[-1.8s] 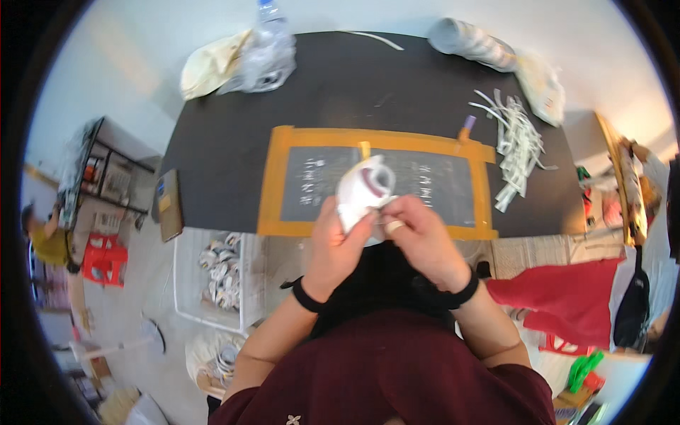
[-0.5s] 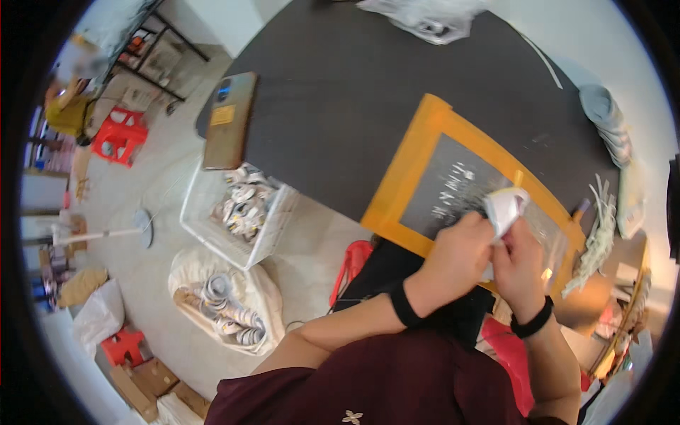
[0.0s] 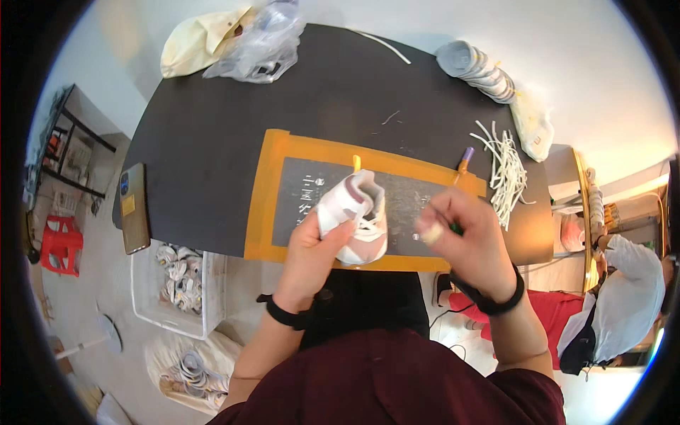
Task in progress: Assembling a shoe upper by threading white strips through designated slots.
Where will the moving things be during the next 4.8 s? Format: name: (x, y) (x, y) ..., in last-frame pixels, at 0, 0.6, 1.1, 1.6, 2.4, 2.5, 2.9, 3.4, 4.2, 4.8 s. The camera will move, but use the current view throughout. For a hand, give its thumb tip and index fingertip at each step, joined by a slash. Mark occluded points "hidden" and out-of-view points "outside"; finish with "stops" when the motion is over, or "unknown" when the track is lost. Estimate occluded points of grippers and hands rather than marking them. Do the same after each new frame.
white and pink shoe upper: (356, 218) (354, 248) (350, 246) (351, 248) (386, 272) (373, 267) (352, 210) (349, 218) (353, 257) (358, 204)
small green-handled tool: (450, 223) (387, 237) (366, 229) (397, 228) (383, 226) (381, 226) (374, 225) hidden hidden hidden
left hand: (349, 223)/(349, 201) (347, 247)/(341, 222) (343, 255)/(340, 228) (325, 246)/(328, 222) (344, 259)/(346, 232) (346, 253)/(351, 225) (345, 242)/(323, 205) (331, 231)/(351, 199) (347, 248)/(361, 237) (342, 195)/(359, 180)
right hand: (412, 233)/(416, 226) (366, 244)/(367, 240) (360, 245)/(352, 226) (376, 247)/(364, 229) (395, 245)/(389, 227) (383, 239)/(378, 217) (371, 240)/(380, 209) (367, 246)/(362, 219) (354, 273)/(347, 260) (352, 232)/(361, 226)

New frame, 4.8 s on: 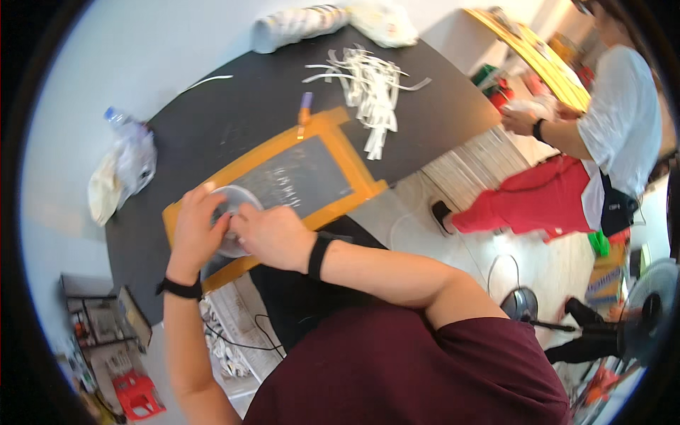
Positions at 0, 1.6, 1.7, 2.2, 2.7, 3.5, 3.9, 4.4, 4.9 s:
left hand: (221, 218)/(222, 200) (235, 202)/(232, 197) (228, 203)/(226, 197) (226, 201)/(222, 199) (233, 202)/(224, 200) (221, 206)/(226, 201) (210, 212)/(226, 206) (228, 209)/(234, 207) (224, 209)/(226, 206)
right hand: (244, 239)/(247, 230) (243, 234)/(247, 217) (242, 233)/(247, 219) (242, 236)/(244, 217) (244, 233)/(244, 211) (243, 235)/(244, 214) (246, 237)/(247, 214) (246, 236)/(248, 216) (248, 236)/(243, 210)

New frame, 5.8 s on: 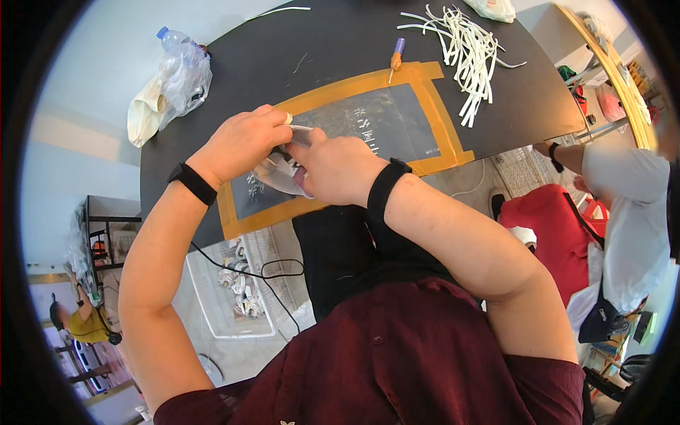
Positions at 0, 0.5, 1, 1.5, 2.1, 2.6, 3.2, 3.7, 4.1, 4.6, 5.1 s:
left hand: (273, 146)/(276, 142) (269, 146)/(275, 140) (271, 145)/(274, 140) (274, 146)/(279, 140) (269, 149)/(277, 142) (266, 151)/(270, 146) (266, 148)/(272, 143) (263, 151)/(273, 144) (257, 156)/(268, 144) (271, 179)/(273, 167) (276, 174)/(267, 172)
right hand: (304, 173)/(298, 152) (307, 174)/(299, 152) (306, 173)/(303, 145) (309, 167)/(294, 147) (307, 180)/(297, 152) (309, 184)/(297, 155) (310, 181)/(292, 151) (315, 184)/(289, 158) (310, 178)/(296, 153) (313, 180)/(309, 172) (318, 183)/(308, 173)

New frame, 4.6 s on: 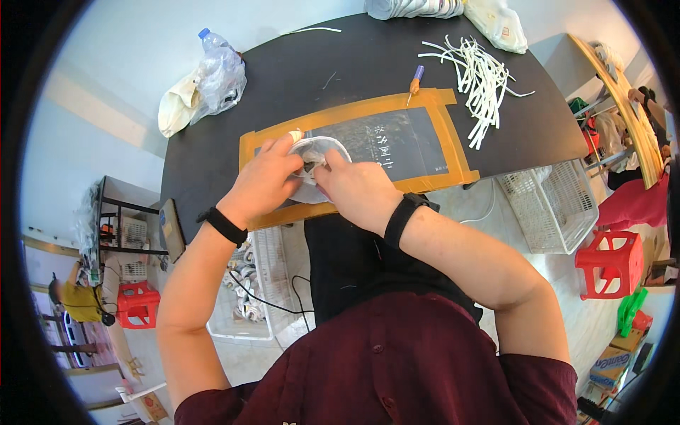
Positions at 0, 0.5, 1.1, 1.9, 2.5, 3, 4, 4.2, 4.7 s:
left hand: (293, 181)/(296, 171) (298, 178)/(289, 175) (292, 182)/(287, 176) (293, 182)/(288, 171) (285, 177)/(283, 174) (287, 170)/(282, 170) (283, 164)/(279, 163) (284, 167)/(286, 163) (285, 172)/(288, 166)
right hand: (332, 187)/(329, 179) (336, 190)/(328, 180) (335, 190)/(323, 176) (325, 190)/(311, 175) (325, 192)/(305, 172) (327, 193)/(301, 169) (327, 189)/(314, 177) (322, 194)/(307, 176) (331, 193)/(301, 164)

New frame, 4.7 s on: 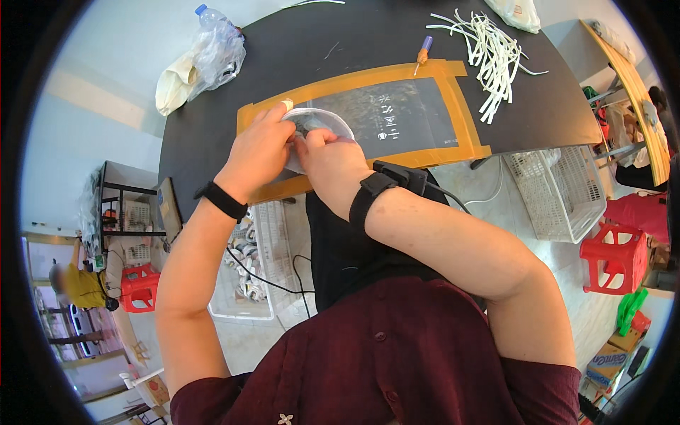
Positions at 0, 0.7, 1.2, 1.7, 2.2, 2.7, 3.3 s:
white and pink shoe upper: (312, 136) (309, 137) (311, 136) (316, 130) (310, 130) (313, 129) (304, 165)
left hand: (283, 145)/(287, 139) (288, 139)/(286, 133) (288, 138)/(289, 126) (286, 128)/(287, 125) (285, 127)/(282, 125) (288, 127)/(287, 124) (271, 145)/(279, 136)
right hand: (332, 167)/(300, 137) (332, 170)/(303, 140) (327, 165)/(304, 139) (317, 154)/(309, 135) (299, 147)/(309, 136) (310, 146)/(300, 131) (363, 208)/(346, 159)

